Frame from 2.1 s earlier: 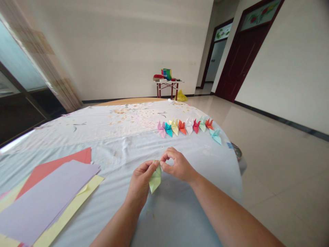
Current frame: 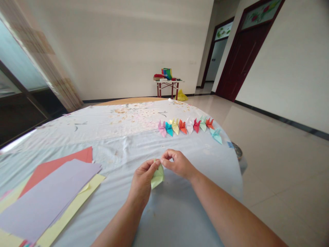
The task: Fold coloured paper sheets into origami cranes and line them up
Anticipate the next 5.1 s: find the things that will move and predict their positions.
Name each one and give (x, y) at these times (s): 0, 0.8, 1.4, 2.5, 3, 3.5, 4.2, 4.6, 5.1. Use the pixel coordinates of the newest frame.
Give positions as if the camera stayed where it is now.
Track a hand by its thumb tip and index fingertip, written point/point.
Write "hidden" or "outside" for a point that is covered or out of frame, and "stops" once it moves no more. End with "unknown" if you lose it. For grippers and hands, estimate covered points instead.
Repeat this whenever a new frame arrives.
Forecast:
light green paper crane: (157, 177) (161, 168) (160, 164) (158, 158) (158, 157) (163, 163) stops
left hand: (160, 162)/(161, 163) (162, 162)/(164, 159) (163, 164)/(163, 162) (157, 160)/(158, 163) (156, 160)/(158, 159) (163, 164)/(166, 170) (165, 164)/(167, 172) (170, 168)/(168, 178) (170, 169)/(168, 179)
right hand: (162, 161)/(162, 163) (162, 157)/(163, 158) (161, 160)/(161, 160) (162, 158)/(160, 159) (165, 150)/(163, 162) (163, 154)/(168, 163) (164, 154)/(171, 161) (164, 153)/(172, 159) (165, 153)/(172, 158)

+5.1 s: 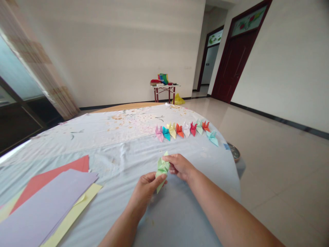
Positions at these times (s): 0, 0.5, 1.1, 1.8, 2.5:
light green paper crane: (162, 169) (161, 168) (153, 163) (180, 140) (203, 136)
left hand: (167, 174)/(165, 185) (166, 174)/(165, 184) (157, 168)/(159, 170) stops
right hand: (162, 159)/(170, 163) (162, 157)/(169, 164) (168, 151)/(165, 151) (185, 140)/(183, 139) (206, 135)/(204, 135)

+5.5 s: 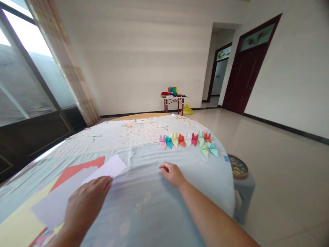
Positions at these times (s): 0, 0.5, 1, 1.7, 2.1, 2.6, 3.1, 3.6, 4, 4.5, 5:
lilac paper sheet: hidden (151, 173) (155, 178) (156, 176) (156, 177) (156, 177) (157, 177) (155, 176) (157, 177) (154, 178) (153, 181)
right hand: (162, 171)/(159, 168) (165, 178)/(160, 178) (167, 176)/(164, 171) (168, 177)/(167, 165) (168, 177)/(168, 165) (168, 176)/(168, 164) (169, 177)/(169, 163) (161, 183)/(162, 167) (168, 181)/(173, 164) (159, 176)/(162, 170) (158, 180)/(161, 173)

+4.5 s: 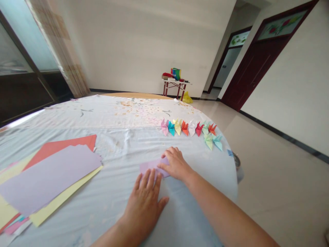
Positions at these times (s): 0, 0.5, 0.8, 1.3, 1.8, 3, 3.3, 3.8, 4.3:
left hand: (166, 198)/(162, 177) (148, 212)/(147, 188) (160, 186)/(157, 182) (158, 186)/(160, 176) (149, 181)/(160, 173) (156, 185)/(156, 178) (156, 186)/(156, 177) (155, 175)/(154, 180) (155, 178)/(153, 178)
right hand: (160, 165)/(164, 158) (159, 168)/(162, 161) (160, 165)/(163, 158) (166, 160)/(161, 157) (168, 168)/(162, 167) (163, 167)/(159, 158) (163, 167)/(158, 158) (162, 166)/(158, 158) (155, 176)/(157, 154)

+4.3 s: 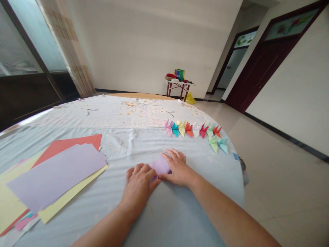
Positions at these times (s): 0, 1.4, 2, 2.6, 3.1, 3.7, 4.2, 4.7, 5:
left hand: (159, 179)/(157, 179) (158, 180)/(157, 175) (159, 179)/(158, 173) (156, 176)/(154, 166) (167, 176)/(163, 177) (165, 180)/(163, 176) (167, 186)/(163, 176) (170, 195)/(168, 179) (170, 195)/(167, 179)
right hand: (159, 178)/(161, 155) (155, 143)/(155, 137) (164, 166)/(163, 158) (164, 163)/(164, 162) (166, 164)/(164, 161) (173, 173)/(170, 172) (169, 165)/(167, 164) stops

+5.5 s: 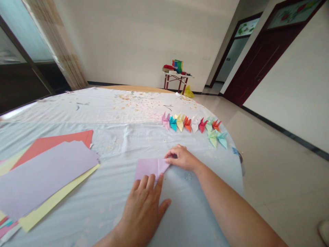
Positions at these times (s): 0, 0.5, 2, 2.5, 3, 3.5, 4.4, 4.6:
lilac paper sheet: (151, 168) (151, 168) (153, 166) (152, 168) (157, 166) (159, 169) (162, 167) (161, 166)
left hand: (167, 199)/(164, 177) (166, 199)/(164, 178) (165, 196)/(163, 177) (162, 202)/(162, 184) (160, 180)/(159, 170) (160, 180)/(158, 177) (157, 173)/(156, 172) (158, 181)/(160, 173)
right hand: (166, 162)/(165, 160) (166, 162)/(165, 160) (169, 155)/(173, 140) (168, 164)/(170, 145) (165, 164)/(167, 158) (164, 161)/(164, 159) (161, 160)/(158, 155) (159, 159)/(156, 154)

